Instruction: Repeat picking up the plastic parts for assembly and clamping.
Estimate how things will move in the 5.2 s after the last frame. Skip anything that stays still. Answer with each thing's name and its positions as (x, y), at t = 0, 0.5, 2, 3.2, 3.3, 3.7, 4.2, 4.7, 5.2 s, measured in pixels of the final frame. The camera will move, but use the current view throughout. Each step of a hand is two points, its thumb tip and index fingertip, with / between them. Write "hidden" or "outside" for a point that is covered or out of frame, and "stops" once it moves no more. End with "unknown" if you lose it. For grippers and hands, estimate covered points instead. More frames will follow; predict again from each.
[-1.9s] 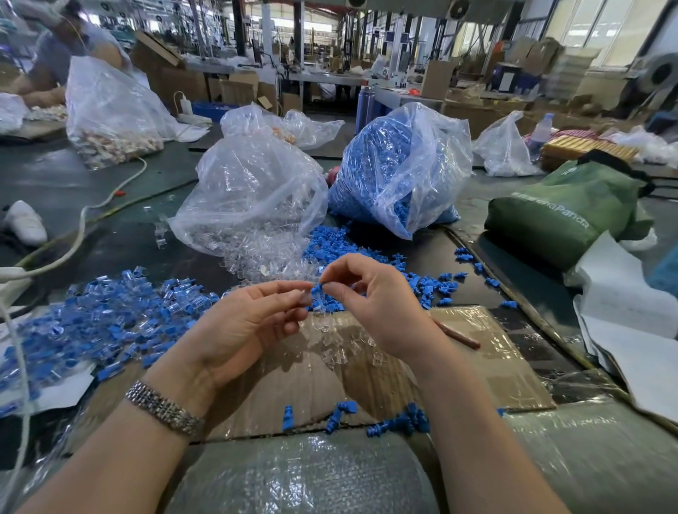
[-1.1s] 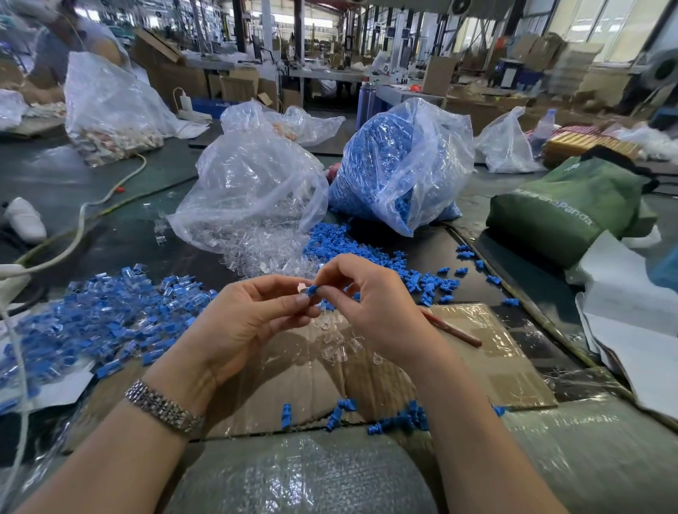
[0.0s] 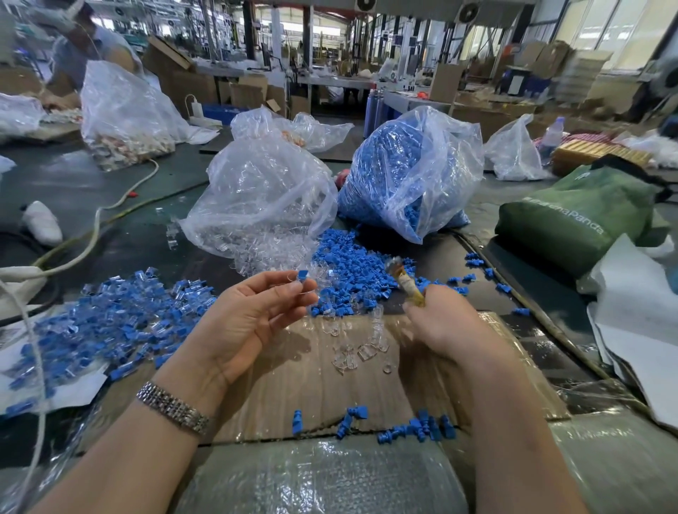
pliers with red and yellow handles: (415, 295) (343, 309) (470, 343) stops
small blue plastic part: hidden hidden hidden hidden hidden (339, 291) (328, 302) stops
left hand: (297, 289)/(300, 277) (292, 282)/(294, 266) (321, 319)/(339, 289) (346, 345)/(353, 331) (342, 344)/(344, 336) (312, 304)/(320, 300) (317, 301)/(334, 304) (323, 313)/(331, 296) (320, 314)/(329, 298)
right hand: (406, 304)/(417, 319) (323, 316)/(326, 340) (373, 297)/(380, 285) (349, 303)/(347, 305) (346, 306)/(345, 306) (344, 293)/(339, 288) (335, 304)/(329, 298) (333, 304)/(329, 301) (333, 308)/(330, 303)

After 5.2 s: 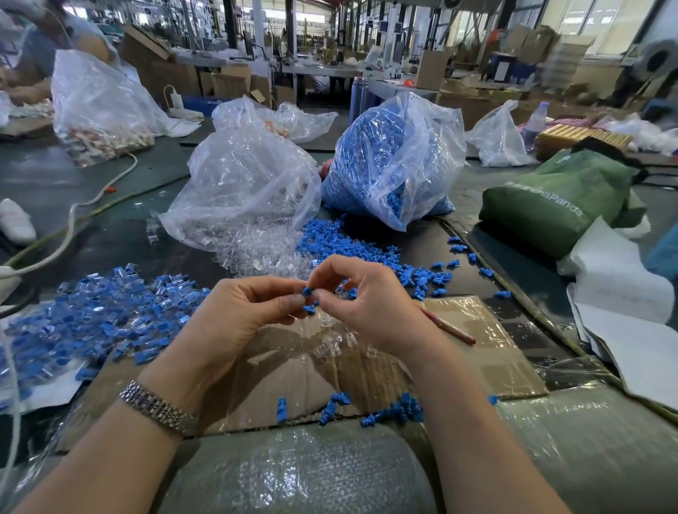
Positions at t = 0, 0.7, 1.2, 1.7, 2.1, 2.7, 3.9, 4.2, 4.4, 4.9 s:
pliers with red and yellow handles: (436, 321) (395, 294) (328, 294) (317, 300) (313, 296) (388, 302) (423, 317) stops
small blue plastic part: (306, 291) (287, 271) (272, 257) (279, 268) (276, 260) hidden hidden hidden hidden hidden
small clear plastic part: (300, 293) (277, 272) (264, 262) (274, 271) (270, 265) hidden hidden hidden hidden hidden
left hand: (300, 302)/(309, 286) (279, 287)/(288, 274) (268, 274)/(275, 259) (279, 282)/(285, 265) (274, 273)/(277, 259) (280, 303)/(297, 285) (280, 299)/(288, 285) (286, 301)/(285, 286) (286, 300)/(291, 287) (289, 294)/(295, 279)
right hand: (313, 297)/(310, 292) (402, 312)/(410, 319) (325, 311)/(334, 333) (307, 309)/(322, 328) (300, 305)/(319, 322) (376, 310)/(409, 312) (308, 276)/(301, 273) (298, 283)/(296, 282) stops

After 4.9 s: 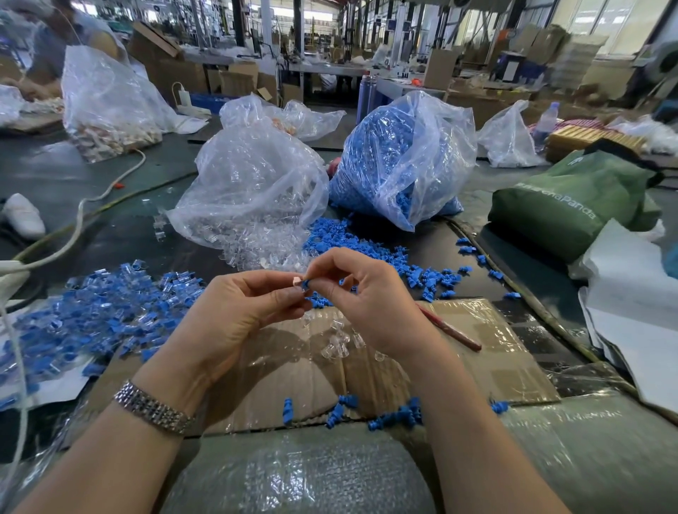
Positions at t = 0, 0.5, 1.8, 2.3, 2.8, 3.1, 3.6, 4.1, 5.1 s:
pliers with red and yellow handles: (436, 321) (399, 305) (327, 300) (351, 280) (395, 303) (437, 322) stops
small blue plastic part: (305, 284) (299, 276) (292, 266) hidden hidden hidden hidden hidden hidden
small clear plastic part: (297, 281) (291, 276) (287, 270) hidden hidden hidden hidden hidden hidden
small clear plastic part: hidden hidden hidden hidden hidden hidden (299, 302) (296, 298) (300, 286)
left hand: (299, 294)/(305, 280) (290, 292)/(301, 280) (288, 282)/(295, 269) (259, 270)/(259, 261) (322, 321)/(319, 311) (313, 316)/(317, 313) (295, 301)/(299, 298) (293, 303)/(295, 302) (303, 302)/(312, 286)
right hand: (310, 286)/(308, 282) (386, 319)/(416, 320) (311, 305)/(328, 332) (328, 280)/(344, 306) (381, 310)/(413, 316) (348, 288)/(346, 286) (325, 300)/(325, 298) (318, 299)/(321, 294) (315, 290)/(313, 289)

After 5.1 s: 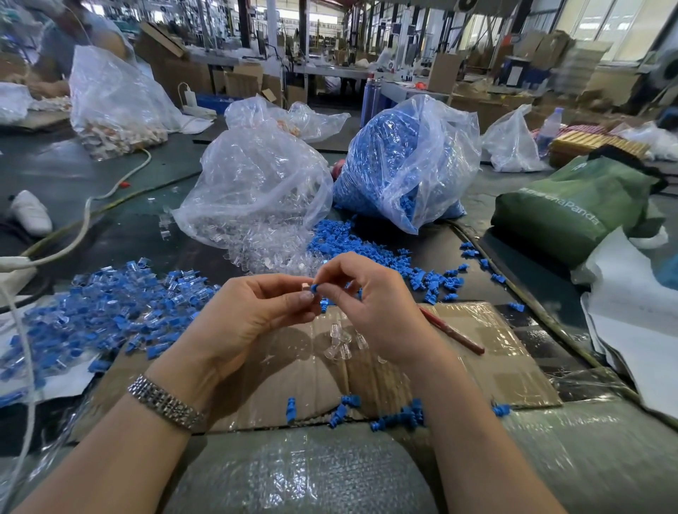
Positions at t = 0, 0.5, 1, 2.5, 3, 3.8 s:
pliers with red and yellow handles: (438, 323) (419, 306) (407, 296) (346, 283) (399, 296) (444, 321)
small blue plastic part: (314, 288) (313, 282) (299, 270) (273, 258) hidden hidden
small clear plastic part: (305, 286) (303, 282) (291, 270) (270, 262) hidden hidden
left hand: (308, 302)/(317, 286) (305, 293)/(313, 279) (291, 285)/(298, 275) (276, 269)/(274, 260) (235, 286)/(243, 288) (327, 328)/(349, 316)
right hand: (319, 290)/(318, 289) (354, 277)/(364, 263) (406, 311)/(412, 319) (321, 291)/(341, 314) (382, 299)/(411, 295) (351, 280)/(343, 285)

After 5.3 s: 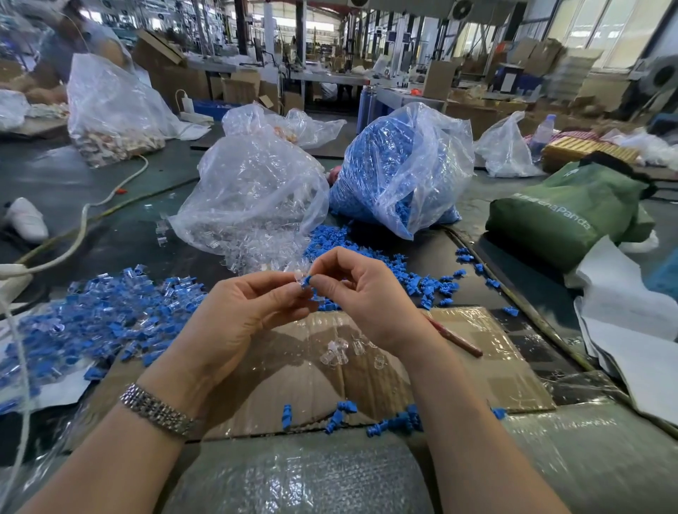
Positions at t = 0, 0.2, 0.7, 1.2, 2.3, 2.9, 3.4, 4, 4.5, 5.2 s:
pliers with red and yellow handles: (443, 331) (443, 331) (443, 331) (400, 300) (317, 304) (369, 275) (386, 305) (428, 328) stops
small blue plastic part: (306, 281) (304, 284) (298, 280) (293, 274) (293, 272) hidden hidden hidden hidden hidden
small clear plastic part: (299, 279) (297, 281) (288, 279) (285, 278) (289, 277) hidden hidden hidden hidden hidden
left hand: (296, 290)/(308, 281) (297, 294)/(305, 283) (291, 294)/(299, 283) (287, 288)/(292, 278) (286, 287)/(294, 272) (238, 278)/(240, 273) (318, 330)/(349, 320) (341, 350)/(350, 329) (325, 343)/(324, 336) (290, 309)/(296, 296)
right hand: (313, 280)/(311, 283) (310, 284)/(309, 286) (377, 284)/(395, 275) (401, 314)/(408, 322) (306, 310)/(323, 332) (351, 275)/(361, 301) (376, 313)/(402, 306) (347, 288)/(353, 279) (327, 303)/(323, 306) (334, 301)/(334, 298)

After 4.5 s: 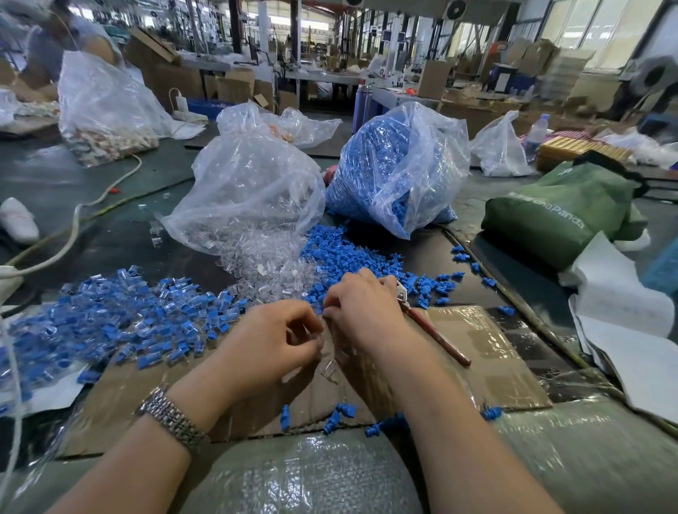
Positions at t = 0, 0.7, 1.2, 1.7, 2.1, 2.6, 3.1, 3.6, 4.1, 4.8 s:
pliers with red and yellow handles: (420, 321) (420, 321) (420, 321) (420, 321) (420, 321) (420, 321) (396, 307) (399, 283) (320, 306) (320, 308)
small blue plastic part: hidden hidden (329, 286) (304, 293) (303, 291) (304, 291) (299, 286) (289, 273) (285, 266) (286, 276)
small clear plastic part: hidden (295, 300) (294, 291) (295, 291) (295, 288) (297, 291) (291, 286) (283, 279) (278, 272) (281, 280)
left hand: (323, 343)/(321, 336) (287, 309)/(293, 296) (289, 306)/(291, 287) (296, 311)/(306, 291) (297, 308)/(304, 293) (298, 306)/(302, 290) (291, 302)/(295, 289) (284, 290)/(285, 276) (279, 282)/(279, 268) (288, 286)/(285, 274)
right hand: (324, 302)/(320, 305) (331, 300)/(331, 298) (332, 276)/(333, 282) (312, 291)/(303, 285) (311, 291)/(308, 288) (309, 292)/(307, 290) (380, 325)/(411, 325) (399, 297)/(405, 312) (307, 315)/(321, 343) (302, 309)/(319, 336)

